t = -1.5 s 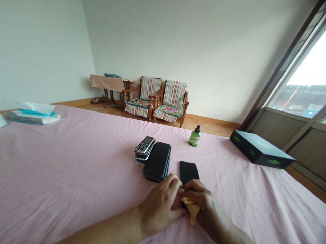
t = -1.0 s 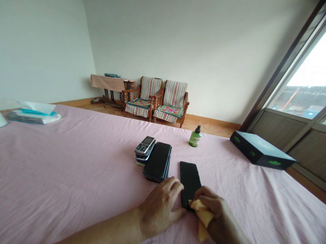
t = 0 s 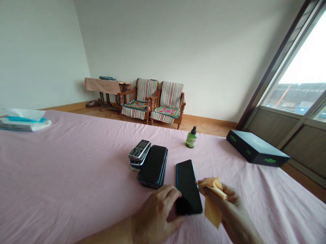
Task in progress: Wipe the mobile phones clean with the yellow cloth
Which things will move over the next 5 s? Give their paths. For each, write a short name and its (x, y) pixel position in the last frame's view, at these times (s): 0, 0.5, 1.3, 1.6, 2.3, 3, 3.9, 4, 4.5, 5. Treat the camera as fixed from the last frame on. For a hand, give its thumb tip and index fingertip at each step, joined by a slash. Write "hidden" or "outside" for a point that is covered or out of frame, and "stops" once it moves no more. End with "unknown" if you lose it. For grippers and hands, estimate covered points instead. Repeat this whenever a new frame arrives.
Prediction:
blue smartphone with black screen: (187, 186) (178, 178) (184, 182) (184, 182) (184, 182) (178, 184) (188, 180) (187, 179) (184, 182) (184, 182)
yellow cloth: (213, 198) (203, 183) (210, 177) (202, 183) (209, 176) (185, 191) (174, 202) (182, 198) (208, 176) (208, 181)
left hand: (181, 222)/(186, 203) (172, 196)/(175, 192) (169, 187)/(175, 183) (169, 186)/(174, 183) (168, 187)/(173, 184) (168, 188)/(173, 188) (167, 192)/(171, 179) (168, 190)/(173, 182) (167, 188)/(172, 185) (167, 187)/(171, 186)
right hand: (203, 188)/(200, 184) (193, 173)/(189, 172) (208, 176)/(200, 170) (203, 180)/(192, 171) (213, 179)/(201, 168) (190, 187)/(177, 176) (176, 197)/(165, 189) (187, 193)/(173, 184) (208, 174)/(201, 170) (202, 173)/(206, 185)

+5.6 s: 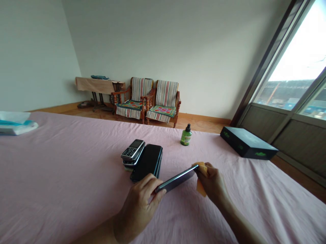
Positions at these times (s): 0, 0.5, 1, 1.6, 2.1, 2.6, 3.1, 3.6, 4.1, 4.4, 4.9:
blue smartphone with black screen: (176, 180) (176, 181) (176, 180) (174, 175) (179, 180) (184, 182) (186, 187) (184, 183) (182, 182) (182, 179) (179, 179)
yellow cloth: (201, 176) (200, 171) (200, 174) (203, 176) (207, 176) (208, 175) (209, 174) (207, 171) (204, 172) (206, 166) (186, 184)
left hand: (162, 187)/(166, 189) (163, 187)/(167, 189) (163, 187)/(166, 189) (161, 180)/(161, 182) (169, 191)/(173, 179) (168, 207)/(183, 186) (170, 204)/(182, 187) (169, 205)/(182, 189) (169, 200)/(182, 190) (167, 198)/(180, 187) (167, 196)/(178, 189)
right hand: (197, 169)/(195, 175) (201, 172)/(192, 167) (197, 169)/(193, 171) (196, 169)/(195, 172) (200, 168)/(199, 170) unknown

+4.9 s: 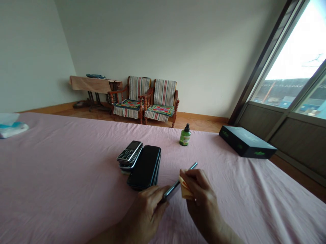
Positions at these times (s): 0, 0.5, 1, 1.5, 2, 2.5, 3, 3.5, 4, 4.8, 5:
blue smartphone with black screen: (178, 182) (177, 184) (180, 179) (177, 184) (180, 184) (173, 182) (176, 182) (175, 181) (171, 178) (172, 182) (173, 182)
yellow cloth: (186, 188) (193, 178) (178, 196) (191, 181) (201, 175) (198, 198) (167, 218) (173, 215) (195, 206) (188, 209) (182, 214)
left hand: (167, 201)/(177, 193) (166, 198)/(175, 197) (167, 198)/(171, 202) (166, 200)/(173, 200) (164, 199)/(174, 193) (164, 191)/(169, 185) (166, 194)/(171, 190) (169, 193)/(170, 189) (164, 186)/(165, 182) (167, 191)/(170, 188) (168, 192)/(170, 188)
right hand: (191, 186)/(177, 173) (196, 178)/(186, 169) (183, 191)/(170, 179) (194, 181)/(183, 171) (199, 171)/(193, 172) (192, 193)/(184, 179) (175, 214)/(163, 195) (180, 212)/(171, 193) (197, 201)/(191, 181) (191, 212)/(182, 195) (188, 214)/(177, 199)

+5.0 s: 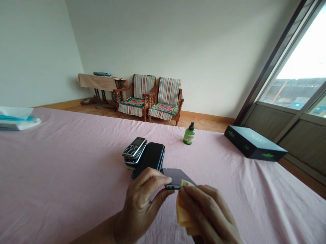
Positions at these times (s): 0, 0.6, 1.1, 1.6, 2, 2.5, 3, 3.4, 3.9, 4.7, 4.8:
blue smartphone with black screen: (177, 178) (181, 187) (180, 189) (180, 195) (180, 196) (178, 191) (178, 191) (179, 189) (180, 196) (179, 191) (180, 190)
yellow cloth: (185, 209) (209, 198) (185, 205) (176, 177) (174, 171) (179, 202) (176, 203) (176, 222) (181, 184) (183, 205) (184, 215)
left hand: (171, 188)/(174, 184) (175, 205)/(180, 202) (173, 218)/(172, 221) (172, 228)/(172, 226) (172, 227)/(172, 227) (169, 224)/(173, 211) (169, 222)/(176, 194) (168, 217)/(176, 190) (174, 234)/(177, 204) (175, 231)/(178, 206) (176, 231)/(178, 205)
right hand: (191, 210)/(181, 195) (198, 188)/(194, 189) (180, 202)/(175, 212) (179, 174)/(169, 177) (176, 168)/(166, 170) (175, 199)/(169, 203) (174, 199)/(167, 204) (170, 215)/(165, 221) (185, 183)/(173, 183) (181, 202)/(175, 208) (182, 210)/(174, 216)

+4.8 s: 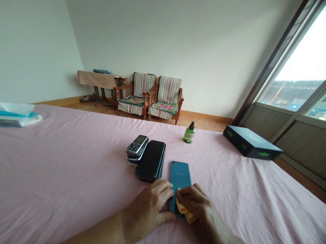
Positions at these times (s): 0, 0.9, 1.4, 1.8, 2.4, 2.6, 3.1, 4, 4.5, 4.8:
yellow cloth: (185, 208) (192, 199) (187, 202) (177, 166) (186, 197) (180, 171) (177, 167) (177, 167) (187, 191) (192, 235)
left hand: (177, 222)/(179, 199) (176, 221)/(179, 198) (177, 220)/(180, 198) (177, 223)/(179, 200) (176, 222)/(179, 200) (176, 224)/(178, 200) (177, 224)/(175, 205) (176, 223)/(177, 203) (176, 221)/(179, 199) (175, 219)/(180, 194)
right hand: (183, 204)/(176, 209) (198, 199)/(184, 198) (193, 202)/(181, 206) (179, 165)/(172, 168) (186, 196)/(178, 198) (182, 170)/(175, 174) (180, 166)/(172, 168) (180, 167)/(171, 168) (189, 191)/(179, 192) (187, 233)/(176, 223)

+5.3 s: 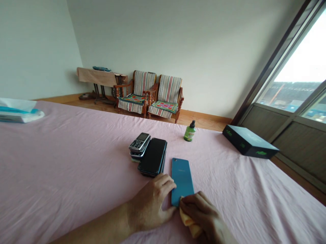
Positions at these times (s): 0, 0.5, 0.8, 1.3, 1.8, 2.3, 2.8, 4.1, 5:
blue smartphone with black screen: (182, 182) (183, 183) (183, 183) (183, 182) (183, 182) (176, 174) (175, 172) (203, 178) (215, 154)
yellow cloth: (188, 219) (183, 165) (188, 172) (194, 212) (200, 186) (192, 184) (190, 186) (229, 162) (214, 166)
left hand: (174, 210)/(183, 189) (177, 215)/(180, 194) (177, 215)/(180, 193) (176, 213)/(180, 194) (179, 212)/(182, 194) (187, 218)/(181, 191) (179, 186)/(173, 188) (198, 203)/(195, 170) (192, 191)/(203, 175)
right hand: (187, 213)/(176, 212) (185, 164)/(177, 166) (189, 170)/(182, 173) (190, 203)/(182, 209) (191, 183)/(189, 186) (182, 180)/(181, 185) (181, 183)/(179, 185) (221, 155)/(218, 156) (208, 161)/(206, 163)

